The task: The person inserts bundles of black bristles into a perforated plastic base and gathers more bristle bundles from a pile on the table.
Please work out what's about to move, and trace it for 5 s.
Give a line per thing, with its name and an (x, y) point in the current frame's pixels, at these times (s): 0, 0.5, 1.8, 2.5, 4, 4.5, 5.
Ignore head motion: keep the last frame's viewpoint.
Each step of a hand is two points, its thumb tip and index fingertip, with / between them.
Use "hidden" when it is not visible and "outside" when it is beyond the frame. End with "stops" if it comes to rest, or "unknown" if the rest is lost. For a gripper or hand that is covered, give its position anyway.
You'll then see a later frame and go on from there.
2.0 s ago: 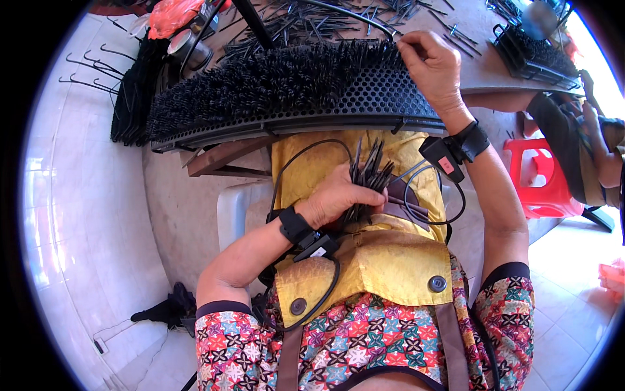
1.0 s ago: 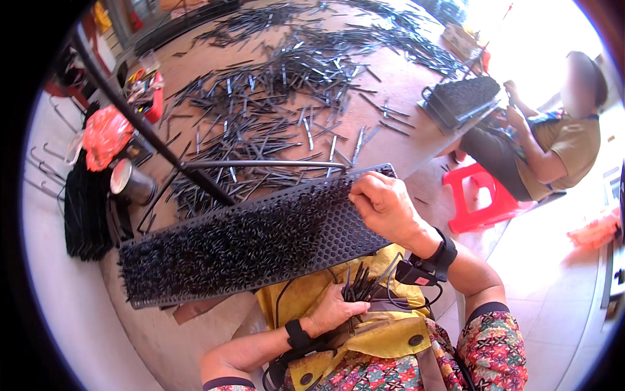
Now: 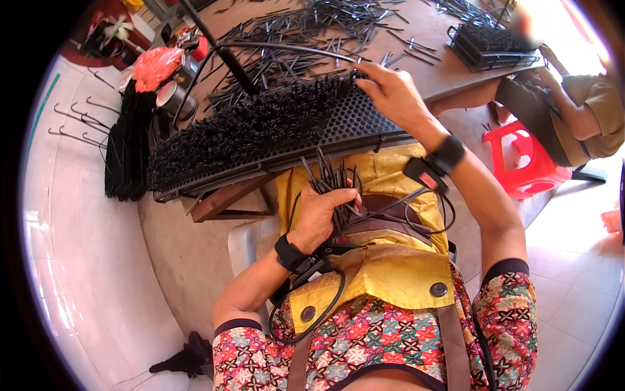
bundle of black bristles: (337, 191) (331, 187) (353, 202) (337, 188) (346, 204) (330, 191) (344, 194)
left hand: (354, 190)/(353, 183) (349, 183)/(351, 180) (363, 210)/(369, 201) (356, 190)/(355, 183) (359, 204)/(367, 200) (344, 185)/(351, 179) (355, 192)/(356, 181)
right hand: (359, 85)/(354, 72) (381, 135)/(379, 124) (381, 61)/(384, 53) (357, 156)/(356, 137) (363, 203)/(364, 198) (419, 162)/(424, 155) (373, 230)/(374, 220)

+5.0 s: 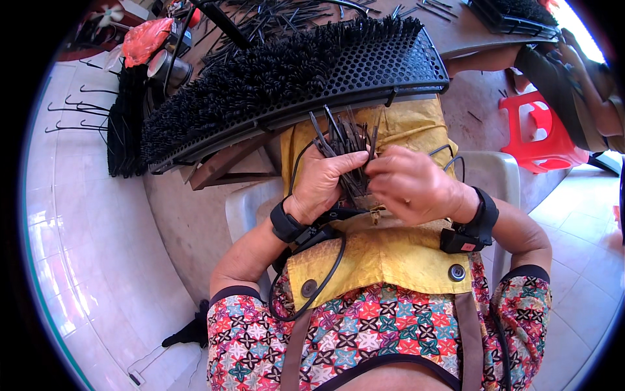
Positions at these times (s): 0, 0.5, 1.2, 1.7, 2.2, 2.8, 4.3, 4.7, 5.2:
bundle of black bristles: (350, 154) (349, 163) (351, 158) (346, 151) (348, 148) (337, 149) (332, 151) (335, 150) (359, 167)
left hand: (362, 153)/(363, 141) (368, 164)/(367, 154) (369, 165)/(371, 163) (366, 156)/(367, 149) (367, 149)/(368, 141) (355, 147)/(354, 140) (355, 146)/(350, 138) (357, 145)/(358, 140) (377, 168)/(378, 169)
right hand: (382, 196)/(382, 186) (404, 94)/(408, 83) (357, 34)/(361, 26) (347, 36)/(365, 35) (374, 127)/(372, 117) (401, 17)/(404, 13) (348, 33)/(343, 20) (352, 128)/(351, 119) (378, 13)/(379, 3)

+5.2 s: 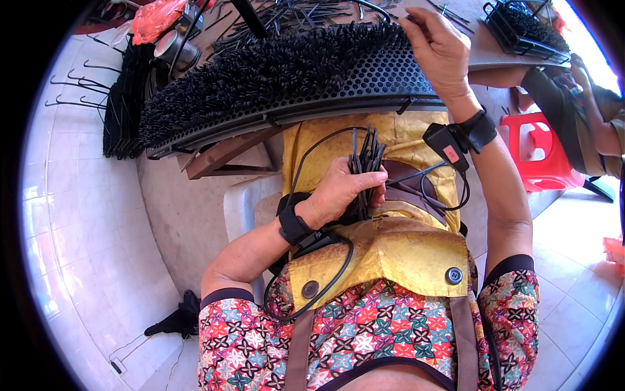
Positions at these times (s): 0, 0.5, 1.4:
bundle of black bristles: (365, 171) (361, 163) (355, 160)
left hand: (384, 175)/(384, 175) (380, 163)/(381, 165) (375, 158)/(378, 156)
right hand: (405, 22)/(407, 12) (380, 85)/(378, 66) (423, 41)/(424, 36)

